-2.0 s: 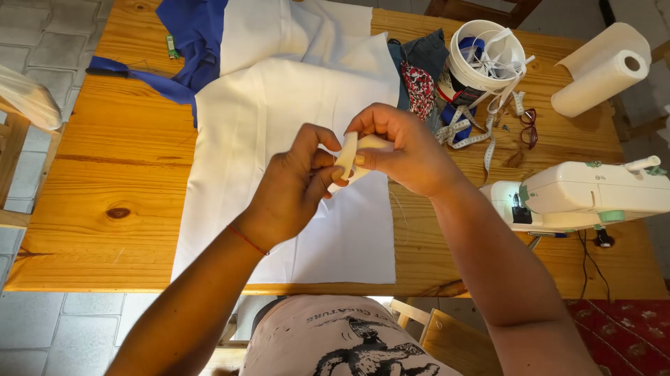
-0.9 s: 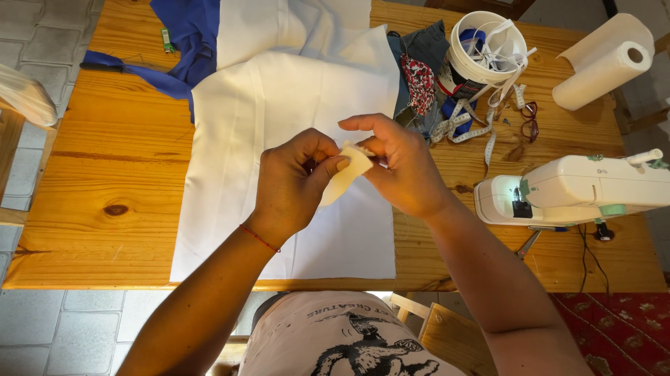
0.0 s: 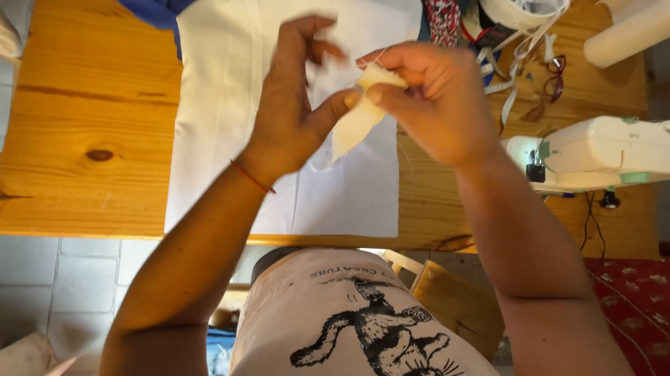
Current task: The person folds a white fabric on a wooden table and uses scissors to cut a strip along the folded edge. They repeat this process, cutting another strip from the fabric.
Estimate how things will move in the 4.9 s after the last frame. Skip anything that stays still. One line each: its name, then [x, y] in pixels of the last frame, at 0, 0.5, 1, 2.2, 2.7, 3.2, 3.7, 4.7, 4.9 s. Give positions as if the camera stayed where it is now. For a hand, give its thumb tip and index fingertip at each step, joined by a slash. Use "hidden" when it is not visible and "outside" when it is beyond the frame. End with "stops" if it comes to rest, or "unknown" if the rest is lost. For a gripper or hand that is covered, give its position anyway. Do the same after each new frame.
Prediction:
white fabric strip: [361, 113] [389, 73] [450, 100] [327, 151] [284, 200] [276, 215] [285, 212] [286, 224] [286, 225]
left hand: [360, 92]/[330, 24] [329, 165]/[343, 160] [262, 177]/[273, 152] [175, 149]/[181, 140] [167, 195]/[165, 181] [156, 221]/[173, 185] [165, 211]/[179, 207] [168, 220]/[163, 220] [171, 224]/[164, 220]

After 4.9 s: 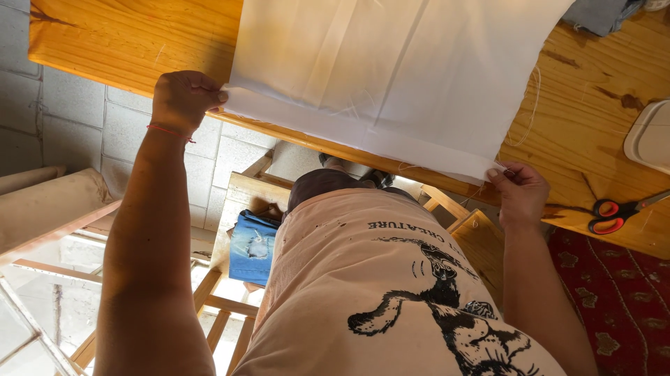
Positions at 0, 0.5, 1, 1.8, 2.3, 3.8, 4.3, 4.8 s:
left hand: [227, 97]/[220, 90] [229, 98]/[222, 94] [225, 99]/[219, 99] [229, 100]/[223, 99] [220, 98]/[211, 95] [222, 97]/[212, 96] [222, 99]/[213, 96] [223, 94]/[201, 81]
right hand: [488, 172]/[501, 164] [487, 171]/[498, 163] [486, 172]/[499, 166] [486, 172]/[498, 166] [482, 172]/[492, 164] [479, 176]/[488, 169] [479, 176]/[492, 168] [497, 170]/[515, 165]

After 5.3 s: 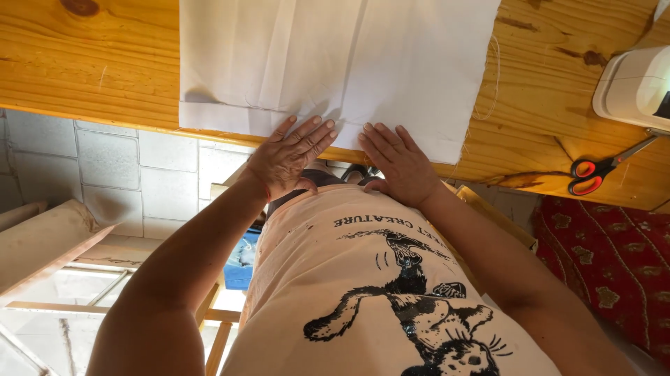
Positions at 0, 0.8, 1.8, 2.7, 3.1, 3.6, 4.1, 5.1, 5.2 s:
scissors with black and red handles: [609, 164] [609, 164] [625, 165] [574, 228] [561, 163] [550, 165] [527, 157] [503, 152] [502, 150]
left hand: [315, 195]/[334, 132] [314, 193]/[336, 136] [404, 200]/[385, 149] [458, 204]/[450, 161] [472, 197]/[453, 160] stops
right hand: [360, 190]/[359, 139] [417, 196]/[430, 145] [588, 166]/[607, 177] [580, 239]/[576, 223] [572, 178]/[577, 165] [571, 179]/[570, 166] [552, 167]/[552, 155] [524, 165]/[528, 152] [525, 163]/[528, 151]

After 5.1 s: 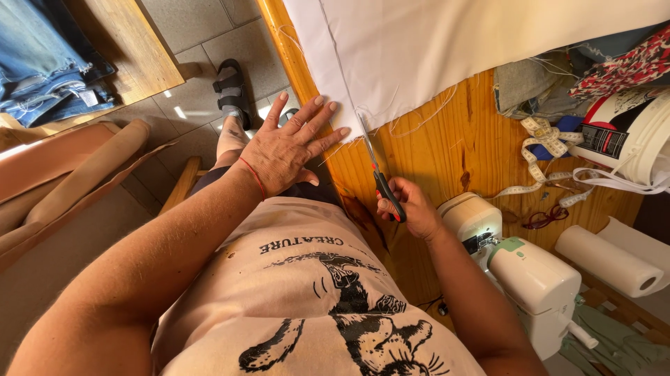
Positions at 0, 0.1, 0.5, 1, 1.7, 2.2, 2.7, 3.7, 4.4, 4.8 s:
scissors with black and red handles: [378, 172] [377, 171] [377, 169] [375, 165] [373, 161] [371, 155] [370, 150] [365, 136] [361, 124] [358, 117]
right hand: [375, 201]/[385, 196] [377, 201]/[385, 197] [375, 200]/[383, 194] [373, 196]/[384, 191] [370, 193]/[380, 189] [368, 187]/[377, 184] [366, 182]/[377, 179] [362, 168]/[372, 165] [358, 159]/[370, 157] [356, 151]/[369, 152]

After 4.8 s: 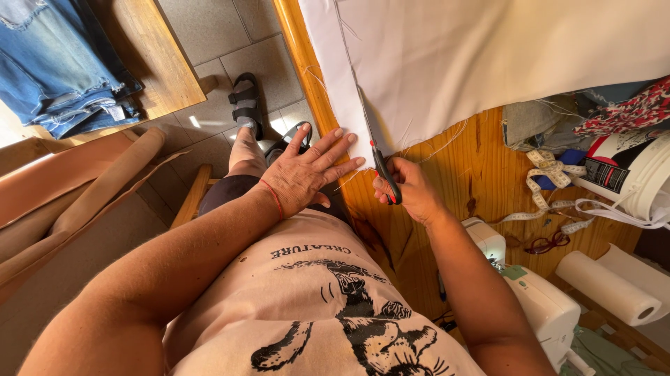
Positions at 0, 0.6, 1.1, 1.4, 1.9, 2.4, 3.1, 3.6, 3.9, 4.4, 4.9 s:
scissors with black and red handles: [374, 147] [372, 139] [370, 133] [371, 130] [371, 127] [370, 122] [368, 116] [367, 109] [365, 102] stops
right hand: [371, 180]/[382, 180] [367, 171]/[379, 173] [365, 165]/[376, 167] [365, 162]/[377, 165] [365, 160]/[375, 164] [364, 154]/[376, 158] [365, 150]/[376, 152] [363, 143]/[375, 146] [361, 135]/[373, 140] stops

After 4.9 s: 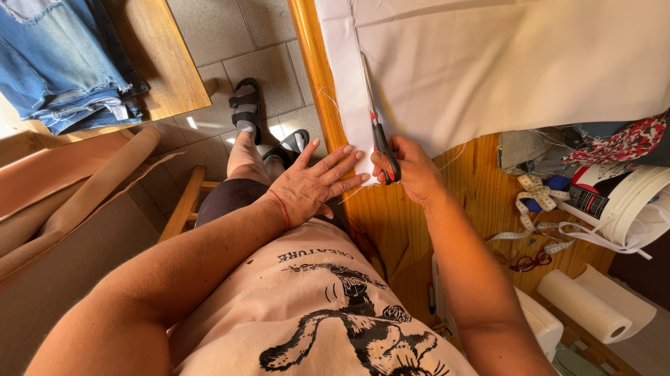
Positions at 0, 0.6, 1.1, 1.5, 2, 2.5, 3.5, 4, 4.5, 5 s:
scissors with black and red handles: [375, 119] [373, 111] [372, 99] [371, 91] [369, 79] [369, 73] [369, 71] [367, 69] [367, 70] [365, 58]
left hand: [329, 218]/[364, 176] [329, 218]/[365, 176] [328, 218]/[366, 175] [328, 217]/[366, 175] [328, 218]/[365, 176] [329, 225]/[367, 179] [311, 80]/outside stops
right hand: [368, 151]/[378, 155] [366, 144]/[377, 149] [365, 133]/[376, 140] [365, 125]/[376, 132] [364, 113]/[374, 121] [363, 107]/[373, 115] [367, 107]/[374, 118] [365, 105]/[371, 116] [364, 109]/[371, 115] [361, 98]/[372, 107]

